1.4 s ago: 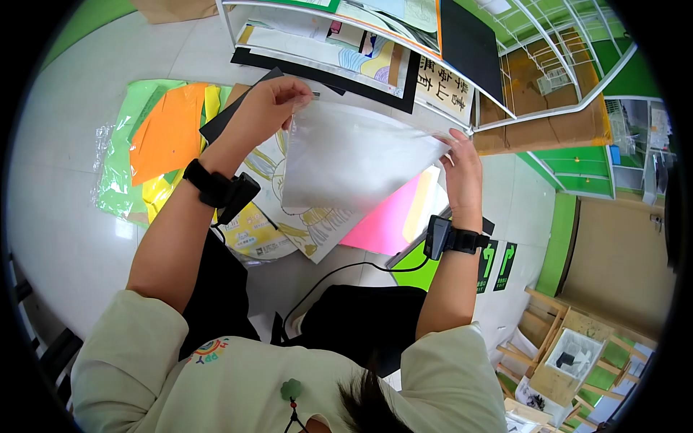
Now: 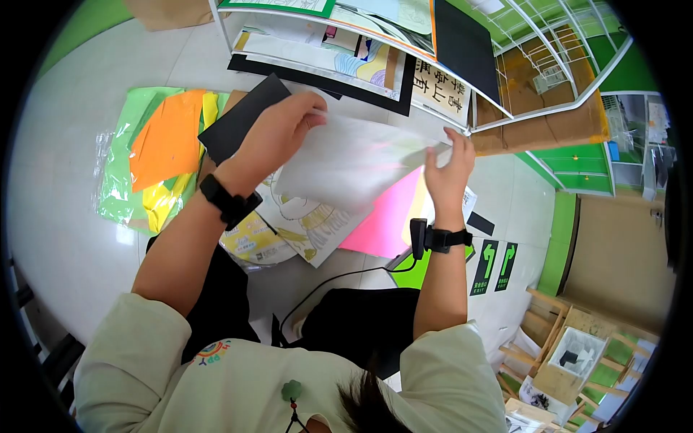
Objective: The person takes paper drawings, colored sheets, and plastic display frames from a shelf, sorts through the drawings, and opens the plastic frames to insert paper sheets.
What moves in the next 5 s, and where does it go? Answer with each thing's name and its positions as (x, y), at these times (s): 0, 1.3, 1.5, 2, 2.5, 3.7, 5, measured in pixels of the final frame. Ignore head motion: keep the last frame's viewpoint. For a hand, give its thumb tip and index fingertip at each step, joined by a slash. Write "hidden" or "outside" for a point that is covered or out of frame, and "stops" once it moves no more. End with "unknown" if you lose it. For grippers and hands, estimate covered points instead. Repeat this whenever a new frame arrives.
purple-bordered plastic display frame: (352, 160) (345, 150) (331, 121) (372, 115) (411, 147) (424, 256) (453, 253)
green-bordered plastic frame with rabbit drawing: (309, 216) (309, 216) (309, 216) (309, 216) (309, 216) (309, 216) (276, 178)
left hand: (322, 122)/(321, 111) (291, 88)/(285, 87) (295, 78)/(293, 75) (300, 94)/(281, 61) (347, 123)/(344, 108) (330, 166)/(334, 155) (320, 194)/(328, 140)
right hand: (434, 146)/(446, 133) (447, 149)/(457, 141) (328, 194)/(359, 147) (429, 153)/(434, 141) (458, 192)/(462, 172) (434, 291)/(439, 289) (381, 177)/(379, 169)

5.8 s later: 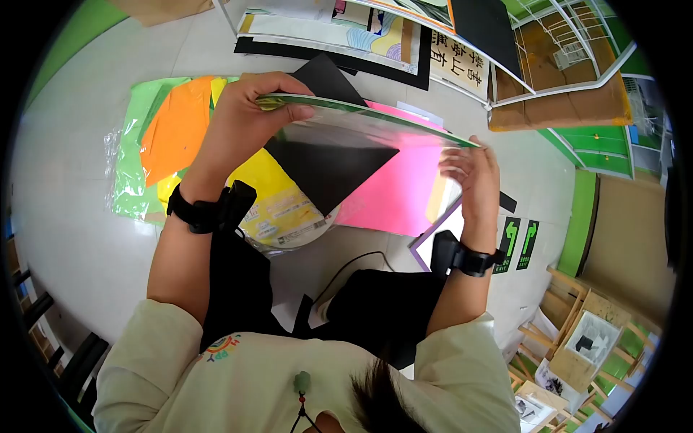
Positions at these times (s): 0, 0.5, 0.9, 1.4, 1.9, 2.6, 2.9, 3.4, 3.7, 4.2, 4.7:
green-bordered plastic frame with rabbit drawing: (363, 128) (350, 138) (368, 140) (380, 144) (395, 152) (391, 157) (401, 160) (412, 157) (402, 153) (385, 139) (393, 148)
left hand: (308, 113)/(308, 100) (301, 107)/(302, 97) (315, 111)/(319, 97) (339, 122)/(344, 110) (355, 132)/(362, 126) (332, 132)/(342, 129) (356, 141)/(364, 138) (370, 168)/(382, 143) (342, 135)/(338, 128) (316, 96)/(305, 89) (326, 121)/(324, 111)
right hand: (470, 143)/(462, 140) (433, 145)/(439, 139) (475, 151)/(478, 150) (480, 151)/(485, 152) (472, 158)/(481, 158) (461, 158)/(466, 158) (476, 157)/(481, 157) (479, 152)/(481, 154) (489, 156)/(491, 156) (499, 168)/(505, 169) (484, 157)/(493, 161)

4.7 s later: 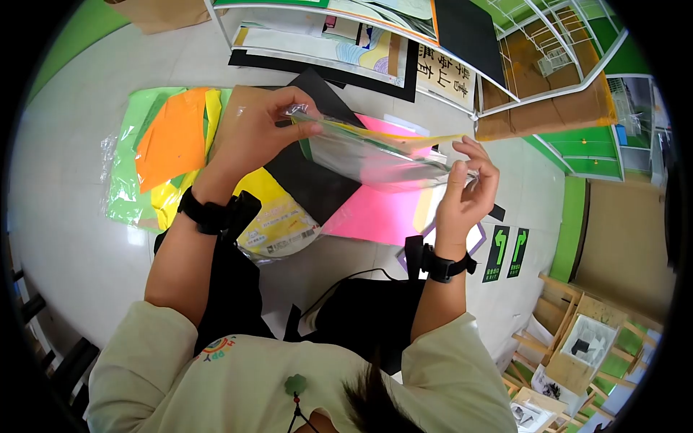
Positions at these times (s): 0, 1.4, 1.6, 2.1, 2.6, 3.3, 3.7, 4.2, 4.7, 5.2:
green-bordered plastic frame with rabbit drawing: (374, 155) (384, 190) (382, 191) (358, 152) (349, 143) (354, 151) (352, 155) (350, 163) (339, 142) (368, 142)
yellow-bordered frame with colorful scribbles: (406, 141) (430, 138) (429, 146) (413, 144) stops
left hand: (310, 129)/(308, 120) (318, 158)/(319, 153) (318, 154)/(316, 151) (304, 109)/(303, 103) (290, 94)/(286, 68) (307, 133)/(309, 119) (309, 131)/(306, 123) (322, 151)/(325, 141) (277, 110)/(272, 96) (311, 120)/(317, 100)
right hand: (458, 158)/(467, 162) (492, 159)/(495, 158) (498, 172)/(508, 172) (450, 178)/(445, 169) (440, 144)/(441, 150) (437, 145)/(439, 153) (451, 149)/(463, 146) (382, 174)/(389, 166) (437, 154)/(442, 151) (486, 153)/(478, 148)

